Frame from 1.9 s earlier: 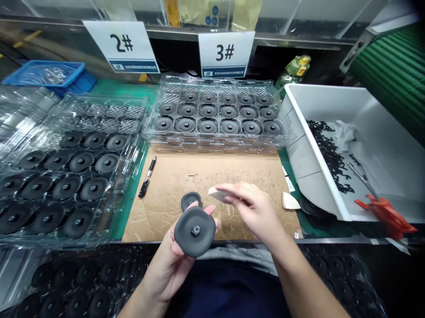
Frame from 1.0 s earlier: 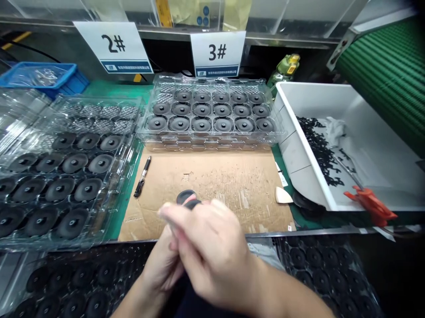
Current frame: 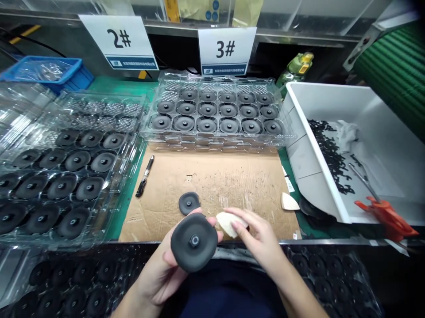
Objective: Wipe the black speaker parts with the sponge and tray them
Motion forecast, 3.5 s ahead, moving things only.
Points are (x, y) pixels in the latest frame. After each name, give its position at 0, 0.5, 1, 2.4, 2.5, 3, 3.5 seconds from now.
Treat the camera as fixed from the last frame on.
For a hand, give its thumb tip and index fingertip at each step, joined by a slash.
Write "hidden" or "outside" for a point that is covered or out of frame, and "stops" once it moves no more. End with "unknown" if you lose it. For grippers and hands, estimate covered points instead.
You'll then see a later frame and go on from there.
black speaker part: (194, 242) (201, 248) (198, 238) (196, 250) (196, 250) (189, 237) (206, 235)
white wedge sponge: (230, 223) (243, 219) (198, 221) (169, 243) (191, 219) (235, 185) (235, 186)
left hand: (176, 254)/(198, 214) (183, 263)/(208, 221) (187, 249)/(199, 211) unknown
right hand: (235, 221)/(225, 212) (246, 233)/(239, 211) (220, 243)/(195, 229) (201, 261)/(170, 257) (212, 235)/(182, 230) (238, 197)/(235, 181) (240, 228)/(233, 213)

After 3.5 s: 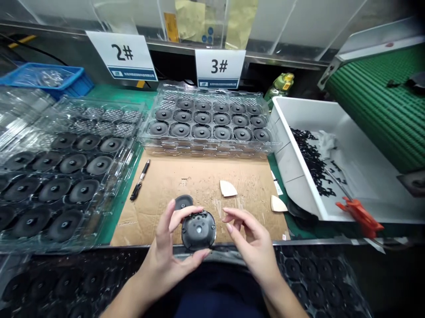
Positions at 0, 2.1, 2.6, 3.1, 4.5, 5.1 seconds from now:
black speaker part: (199, 231) (168, 102) stops
black speaker part: hidden outside outside (287, 194) (202, 213) (199, 214)
right hand: (231, 225)/(224, 211) (238, 209)/(227, 208) (398, 88)/outside (282, 207)/(271, 166) (201, 265)/(199, 225) (229, 194)/(230, 182)

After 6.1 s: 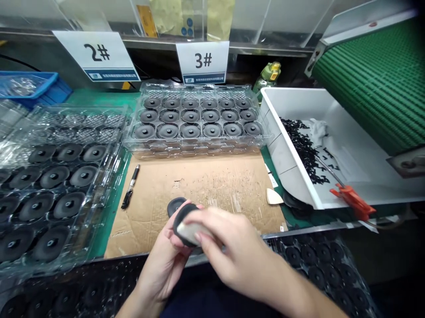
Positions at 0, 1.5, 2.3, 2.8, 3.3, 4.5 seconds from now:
black speaker part: (187, 223) hidden (191, 246) (189, 233) (175, 238) (182, 238)
white wedge sponge: (191, 232) (173, 253) (219, 209) (224, 211) (160, 256) (197, 225)
right hand: (194, 239)/(175, 228) (203, 244)/(181, 242) (222, 215)/(218, 203) (225, 222)/(217, 205) (186, 264)/(162, 246) (214, 241)/(186, 231)

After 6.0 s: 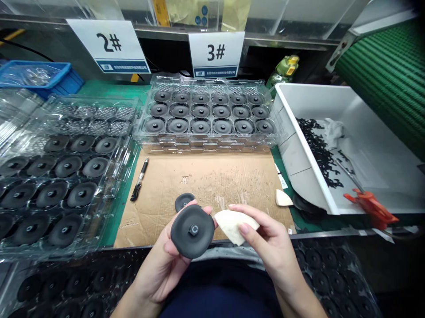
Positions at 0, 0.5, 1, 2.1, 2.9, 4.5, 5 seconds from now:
black speaker part: (193, 231) (192, 225) (199, 252) (198, 267) (194, 241) (206, 249) (201, 248)
white wedge sponge: (234, 226) (193, 235) (194, 238) (179, 250) (240, 244) (243, 219) (203, 229)
left hand: (177, 236)/(194, 205) (189, 235)/(189, 196) (191, 244)/(207, 214) (196, 251)/(208, 224) (179, 254)/(195, 210) (189, 254)/(211, 221) (199, 247)/(207, 230)
right hand: (241, 225)/(233, 209) (200, 247)/(181, 229) (221, 252)/(189, 252) (220, 270)/(187, 258) (248, 241)/(240, 222) (249, 237)/(236, 219) (218, 237)/(188, 235)

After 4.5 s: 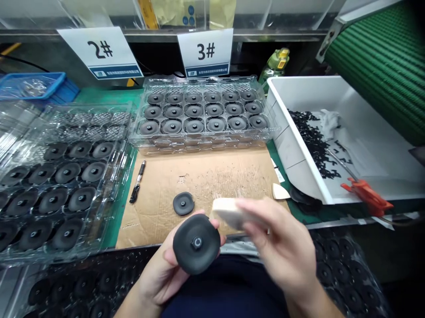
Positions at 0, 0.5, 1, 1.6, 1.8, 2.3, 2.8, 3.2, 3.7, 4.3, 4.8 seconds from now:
black speaker part: (197, 244) (192, 243) (187, 243) (177, 232) (179, 235) (184, 237) (185, 235) (189, 227) (177, 235) (186, 239) (192, 246)
white wedge sponge: (230, 213) (191, 224) (152, 238) (215, 228) (217, 229) (219, 234) (219, 234) (227, 221) (180, 252) (226, 211) (237, 214)
left hand: (179, 248)/(203, 217) (190, 242)/(199, 226) (171, 234)/(185, 204) (152, 245)/(178, 206) (155, 250)/(180, 208) (163, 248)/(184, 208) (168, 241)/(188, 205) (178, 237)/(189, 204) (165, 240)/(181, 207) (164, 250)/(191, 211) (173, 256)/(199, 216)
right hand: (237, 229)/(223, 212) (206, 231)/(177, 231) (197, 227)/(169, 226) (217, 227)/(208, 218) (219, 227)/(210, 216) (219, 232)/(211, 220) (217, 232)/(209, 221) (230, 233)/(224, 204) (198, 263)/(174, 249) (231, 209)/(223, 200) (238, 222)/(227, 204)

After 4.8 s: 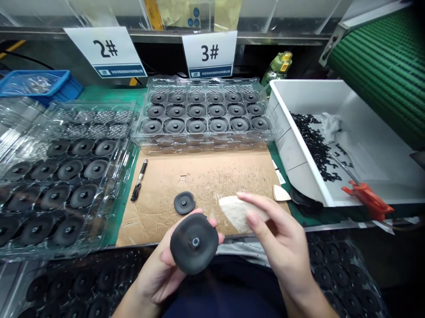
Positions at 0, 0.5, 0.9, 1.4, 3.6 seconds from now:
black speaker part: (194, 243) (195, 247) (187, 237) (190, 240) hidden
white wedge sponge: (239, 213) (180, 232) (235, 223) (231, 226) (209, 183)
left hand: (175, 252)/(201, 214) (184, 247)/(200, 212) (170, 243)/(194, 210) (174, 248)/(198, 211) unknown
right hand: (240, 220)/(230, 203) (211, 241)/(178, 244) (241, 221)/(234, 209) (235, 223)/(227, 211) (222, 194)/(205, 184)

